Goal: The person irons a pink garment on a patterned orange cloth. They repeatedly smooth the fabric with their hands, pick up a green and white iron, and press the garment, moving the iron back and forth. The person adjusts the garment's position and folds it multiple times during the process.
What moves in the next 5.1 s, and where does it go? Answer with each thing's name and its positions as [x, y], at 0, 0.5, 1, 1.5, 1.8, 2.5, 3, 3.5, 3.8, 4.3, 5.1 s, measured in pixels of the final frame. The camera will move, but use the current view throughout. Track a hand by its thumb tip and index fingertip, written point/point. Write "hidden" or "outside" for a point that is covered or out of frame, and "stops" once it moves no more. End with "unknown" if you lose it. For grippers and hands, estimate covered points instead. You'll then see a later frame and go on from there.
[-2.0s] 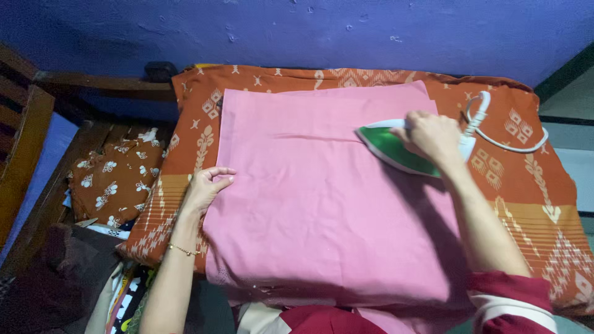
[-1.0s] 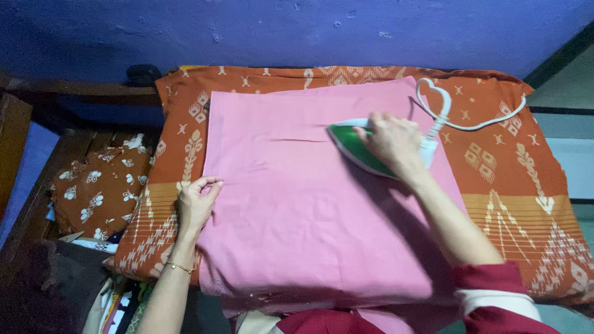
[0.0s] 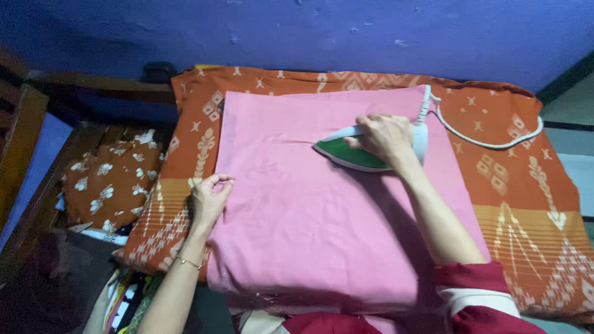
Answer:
green and white iron: [371, 148] [283, 137] [273, 179] [268, 155] [273, 197] [288, 129] [330, 195] [367, 173] [386, 129] [416, 227] [436, 154]
left hand: [232, 182]/[232, 177] [239, 182]/[236, 177] [223, 227]/[225, 222] [190, 177]/[196, 177] [178, 178]/[188, 176] [237, 199]/[219, 165] [241, 204]/[231, 173] [239, 205]/[231, 173] [239, 204]/[231, 173] [236, 205]/[227, 174] [233, 210]/[212, 187]
right hand: [344, 143]/[363, 127] [255, 130]/[271, 116] [249, 178]/[259, 160] [240, 147]/[255, 135] [250, 200]/[255, 183] [260, 120]/[276, 107] [303, 189]/[321, 175] [340, 163]/[361, 154] [358, 117]/[379, 109] [386, 216]/[411, 208] [407, 142]/[432, 133]

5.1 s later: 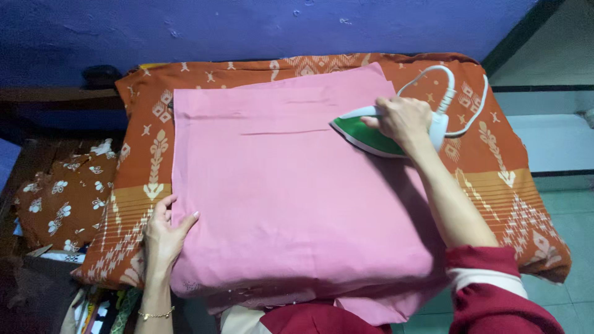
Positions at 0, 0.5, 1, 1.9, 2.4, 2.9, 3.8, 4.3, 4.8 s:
green and white iron: [390, 132] [320, 142] [428, 135] [466, 135] [466, 135] [466, 135] [466, 135] [466, 135] [458, 132]
pink embroidered garment: [299, 188] [298, 189] [302, 190] [303, 189] [316, 195] [303, 184] stops
left hand: [197, 215]/[172, 195] [195, 209]/[170, 197] [194, 214]/[166, 201] [195, 246]/[207, 238] [160, 189]/[178, 183] [188, 99]/[178, 89] [222, 237]/[218, 219] [205, 266]/[207, 253] [198, 206]/[178, 176]
right hand: [362, 123]/[385, 112] [292, 135]/[309, 121] [401, 115]/[428, 111] [425, 217]/[432, 208] [466, 166]/[451, 148] [402, 85]/[407, 83] [416, 214]/[428, 210] [439, 227]/[453, 215] [442, 113]/[467, 107]

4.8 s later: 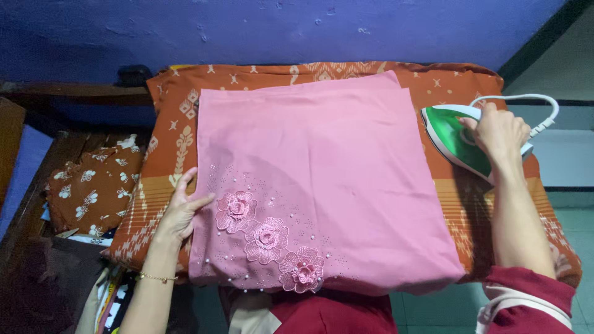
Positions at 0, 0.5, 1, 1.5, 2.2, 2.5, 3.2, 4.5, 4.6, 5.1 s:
green and white iron: [475, 140] [407, 198] [380, 166] [369, 155] [370, 153] [368, 155] [369, 153] [342, 139] stops
pink embroidered garment: [317, 183] [320, 186] [319, 183] [316, 186] [326, 183] [324, 184] [332, 186] [326, 182] stops
left hand: [214, 198]/[197, 169] [223, 209]/[203, 188] [217, 210]/[219, 203] [219, 212]/[220, 201] [280, 205]/[264, 188] [223, 174]/[235, 173] [251, 213]/[252, 208] [228, 145]/[212, 142] [232, 142]/[222, 137] [227, 138]/[220, 143]
right hand: [460, 120]/[486, 115] [393, 181]/[412, 176] [356, 154]/[375, 144] [344, 142]/[366, 134] [345, 141]/[367, 133] [344, 142]/[366, 134] [345, 141]/[367, 133] [315, 133]/[334, 120] [316, 129]/[335, 117] [314, 135]/[333, 124]

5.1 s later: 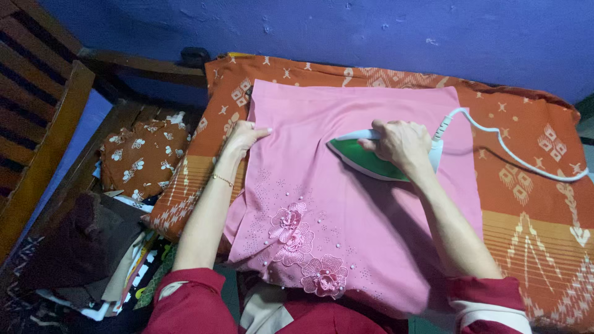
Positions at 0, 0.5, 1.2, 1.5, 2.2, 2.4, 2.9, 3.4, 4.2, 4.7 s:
green and white iron: [384, 154] [369, 143] [320, 134] [289, 143] [406, 153] [451, 164] [439, 246] [489, 239] [373, 148] [293, 133]
pink embroidered garment: [357, 193] [356, 194] [364, 193] [362, 196] [350, 194] [349, 193] [343, 189] [340, 191] [353, 195] [357, 196]
left hand: [269, 132]/[260, 136] [250, 110]/[246, 112] [241, 159]/[234, 165] [246, 164]/[231, 159] [239, 165]/[237, 164] [239, 165]/[236, 164] [243, 165]/[235, 162] [243, 166]/[237, 163] stops
right hand: [358, 145]/[380, 136] [342, 128]/[364, 124] [290, 123]/[311, 115] [261, 137]/[279, 123] [380, 138]/[405, 134] [424, 143]/[451, 138] [412, 234]/[442, 230] [460, 214]/[500, 221] [347, 139]/[369, 127] [264, 124]/[282, 111]

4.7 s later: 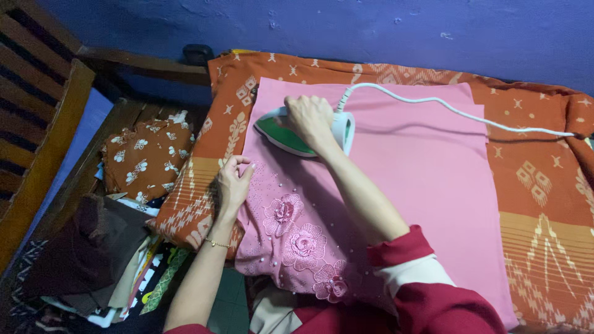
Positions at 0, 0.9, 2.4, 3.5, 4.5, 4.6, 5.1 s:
green and white iron: [304, 132] [408, 186] [574, 188] stops
pink embroidered garment: [369, 197] [363, 191] [361, 195] [355, 160] [366, 160] [366, 162] [372, 160]
left hand: [252, 167]/[248, 165] [250, 166]/[247, 164] [266, 186]/[266, 167] [255, 101]/[243, 79] [259, 181]/[256, 181] [263, 181]/[263, 177] [298, 151]/[295, 144]
right hand: [274, 122]/[293, 109] [378, 169]/[399, 160] [478, 203]/[505, 187] [484, 132]/[495, 126] [477, 223]/[488, 220] stops

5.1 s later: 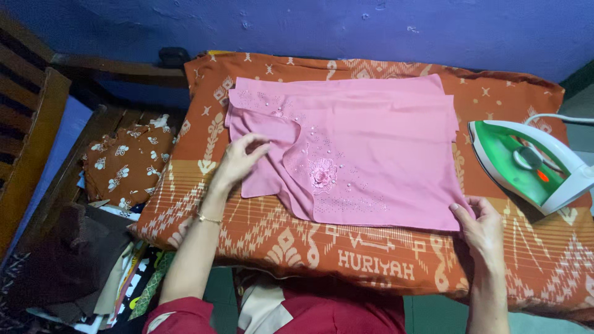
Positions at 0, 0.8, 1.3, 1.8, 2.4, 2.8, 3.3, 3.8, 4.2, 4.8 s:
green and white iron: [531, 164] [531, 164] [531, 164] [519, 162] [415, 153] [363, 130] [418, 130] [454, 200] [451, 226] [358, 130]
pink embroidered garment: [345, 153] [346, 156] [335, 157] [344, 155] [335, 155] [340, 154] [333, 154] [331, 152] [333, 159] [336, 154]
left hand: [272, 149]/[270, 142] [232, 185]/[219, 174] [282, 154]/[274, 154] [231, 200]/[229, 195] [233, 161]/[218, 150] [233, 117]/[229, 119] [227, 109]/[224, 115] [234, 117]/[220, 119] [234, 143]/[224, 135] [226, 149]/[236, 135]
right hand: [452, 205]/[459, 202] [452, 217]/[465, 208] [473, 195]/[491, 187] [510, 136]/[536, 132] [389, 135]/[411, 130] [335, 115]/[354, 105] [392, 113]/[412, 107] [423, 183]/[450, 178] [415, 206]/[443, 202] [331, 113]/[351, 107]

